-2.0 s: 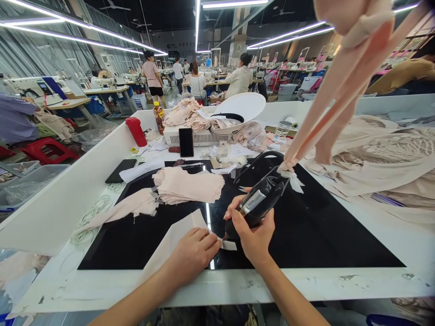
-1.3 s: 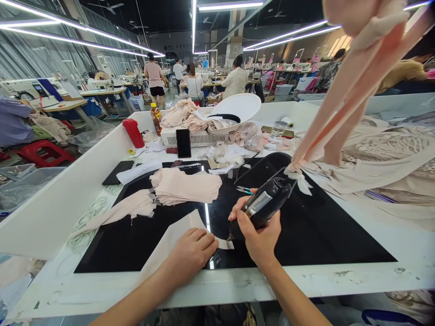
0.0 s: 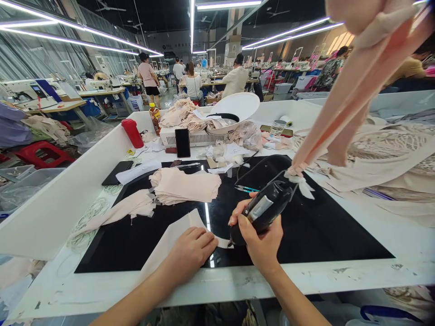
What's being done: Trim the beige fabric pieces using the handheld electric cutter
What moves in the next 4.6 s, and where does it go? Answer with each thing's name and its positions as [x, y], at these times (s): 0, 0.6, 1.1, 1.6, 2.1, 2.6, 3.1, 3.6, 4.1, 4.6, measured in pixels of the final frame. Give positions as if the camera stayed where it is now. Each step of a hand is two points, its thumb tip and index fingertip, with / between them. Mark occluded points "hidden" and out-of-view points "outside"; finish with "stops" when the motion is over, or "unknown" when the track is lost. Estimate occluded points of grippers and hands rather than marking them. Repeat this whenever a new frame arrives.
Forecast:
black handheld electric cutter: [264, 207] [263, 183] [254, 189] [253, 190] [246, 190] [237, 192] [238, 193] [249, 189] [248, 191] [244, 196]
beige fabric piece: [177, 242] [195, 255] [198, 255] [198, 252] [197, 252] [197, 252] [196, 252] stops
left hand: [214, 247]/[218, 243] [197, 248]/[204, 248] [217, 247]/[225, 226] [214, 254]/[222, 226] [215, 256]/[219, 226] [214, 256]/[223, 223] [213, 255]/[223, 225] [212, 251]/[214, 233] [212, 252]/[215, 232] [211, 251]/[222, 226]
right hand: [236, 212]/[251, 197] [241, 185]/[255, 179] [233, 193]/[245, 184] [231, 194]/[242, 187] [226, 197]/[236, 190] [218, 199]/[230, 196] [220, 200]/[231, 196] [227, 195]/[238, 188] [227, 198]/[235, 192] [224, 204]/[232, 195]

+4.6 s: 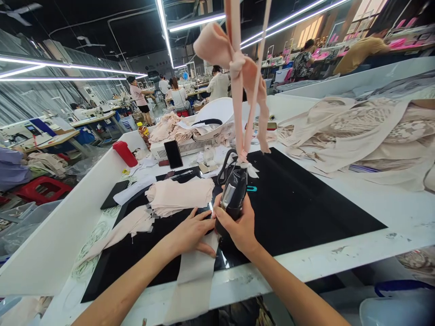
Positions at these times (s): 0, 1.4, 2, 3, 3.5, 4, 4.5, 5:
black handheld electric cutter: [232, 196] [231, 209] [237, 204] [227, 186] [212, 186] [215, 186] [216, 188] [223, 189]
beige fabric piece: [198, 260] [204, 259] [189, 270] [199, 267] [195, 269] [195, 269] [193, 269] [192, 268]
left hand: [216, 256]/[223, 229] [210, 253]/[208, 251] [188, 254]/[202, 253] [202, 238]/[207, 234] [202, 238]/[207, 235] [202, 239]/[206, 234] [201, 238]/[206, 233] [207, 244]/[210, 239]
right hand: [214, 206]/[222, 196] [212, 217]/[220, 203] [217, 211]/[226, 195] [209, 194]/[220, 181] [196, 191]/[207, 180] [198, 193]/[209, 182] [200, 196]/[210, 183] [205, 197]/[216, 183]

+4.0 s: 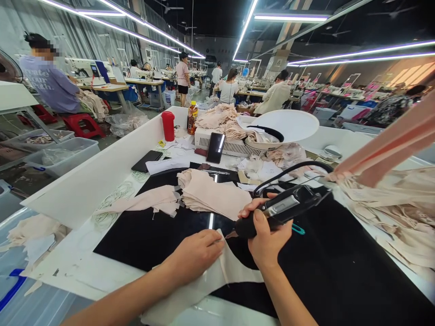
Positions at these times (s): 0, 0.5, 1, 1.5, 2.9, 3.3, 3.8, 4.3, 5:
black handheld electric cutter: [279, 210] [281, 214] [301, 222] [300, 223] [361, 264] [378, 277] [376, 270] [357, 260] [339, 249]
beige fabric piece: [204, 277] [202, 276] [201, 275] [201, 268] [198, 259] [199, 258] [198, 260] stops
left hand: [221, 250]/[226, 246] [220, 248]/[226, 246] [226, 260]/[228, 255] [221, 259]/[226, 256] [237, 274]/[241, 273] [238, 280]/[245, 271] [239, 282]/[244, 271] [237, 282]/[244, 271] [233, 283]/[245, 271]
right hand: [251, 206]/[267, 200] [251, 211]/[268, 202] [261, 216]/[279, 206] [252, 218]/[269, 214] [285, 245]/[312, 234] [286, 253]/[317, 246] [287, 247]/[316, 237] [282, 240]/[306, 231] [277, 236]/[299, 225]

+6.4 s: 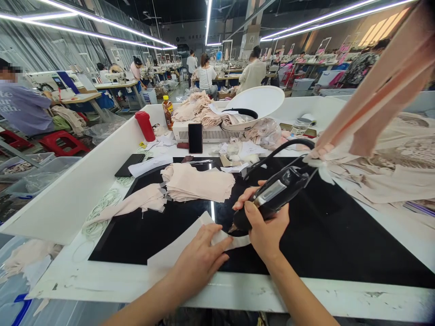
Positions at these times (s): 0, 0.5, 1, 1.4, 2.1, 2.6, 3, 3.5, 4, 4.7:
beige fabric piece: [190, 244] [194, 259] [212, 285] [197, 292] [167, 267] [191, 194] [199, 185] [195, 186] stops
beige fabric piece: [137, 199] [137, 199] [137, 199] [137, 199] [137, 199] [137, 199] [137, 199] [140, 206] [140, 206] [123, 247]
left hand: [223, 253]/[232, 240] [222, 230]/[222, 235] [219, 231]/[216, 234] [209, 243]/[204, 232] [195, 216]/[186, 230] [176, 163]/[176, 177] [185, 166]/[183, 164] [156, 198]/[154, 193] [155, 196]/[154, 191] [157, 207]/[158, 222]
right hand: [242, 199]/[259, 188] [305, 213]/[324, 207] [228, 234]/[216, 245] [213, 230]/[208, 231] unknown

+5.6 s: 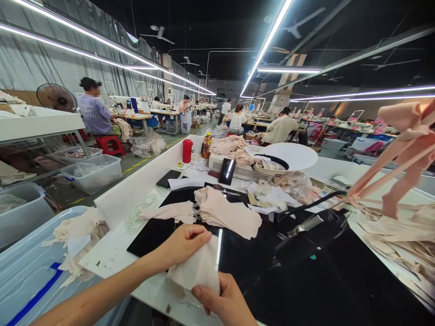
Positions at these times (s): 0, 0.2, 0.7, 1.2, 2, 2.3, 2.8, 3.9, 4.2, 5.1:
black handheld electric cutter: [310, 233] [310, 233] [310, 233] [310, 233] [310, 233] [295, 226] [282, 242] [278, 247] [276, 246] [273, 246]
beige fabric piece: [197, 267] [195, 270] [210, 256] [209, 253] stops
left hand: [213, 234]/[199, 248] [210, 234]/[196, 248] [226, 274]/[223, 267] [224, 307]/[226, 284] [229, 292]/[229, 300] [233, 294]/[229, 305] [235, 296]/[236, 300] [237, 287]/[236, 288] [237, 290]/[236, 297] [240, 296]/[239, 297]
right hand: [194, 289]/[194, 301] [193, 295]/[196, 309] [230, 250]/[220, 247] [253, 251]/[236, 237] [294, 247]/[348, 229] [281, 222]/[305, 215] [274, 265]/[294, 241] [267, 265]/[288, 243] stops

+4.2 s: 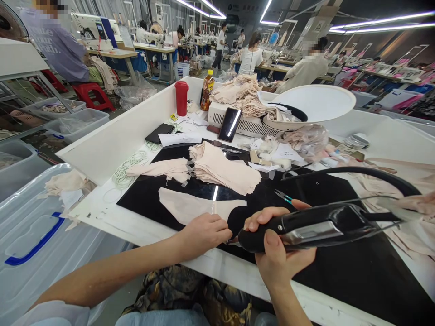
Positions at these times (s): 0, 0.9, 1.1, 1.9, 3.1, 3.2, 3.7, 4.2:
black handheld electric cutter: [309, 229] [307, 229] [308, 230] [307, 229] [341, 231] [354, 227] [355, 202] [337, 198]
beige fabric piece: [201, 209] [202, 209] [202, 209] [201, 209] [201, 215] [201, 217] [191, 215] [188, 214]
left hand: [225, 235]/[224, 239] [227, 238]/[226, 240] [228, 237]/[226, 238] [227, 238]/[226, 239] [214, 244]/[219, 244] [211, 247]/[215, 248] [231, 234]/[238, 227] [231, 232]/[241, 221]
right hand: [262, 224]/[293, 203] [263, 223]/[294, 203] [262, 223]/[294, 203] [263, 220]/[295, 201] [276, 219]/[314, 201] [285, 213]/[324, 199] [283, 192]/[304, 194] [275, 191]/[295, 190]

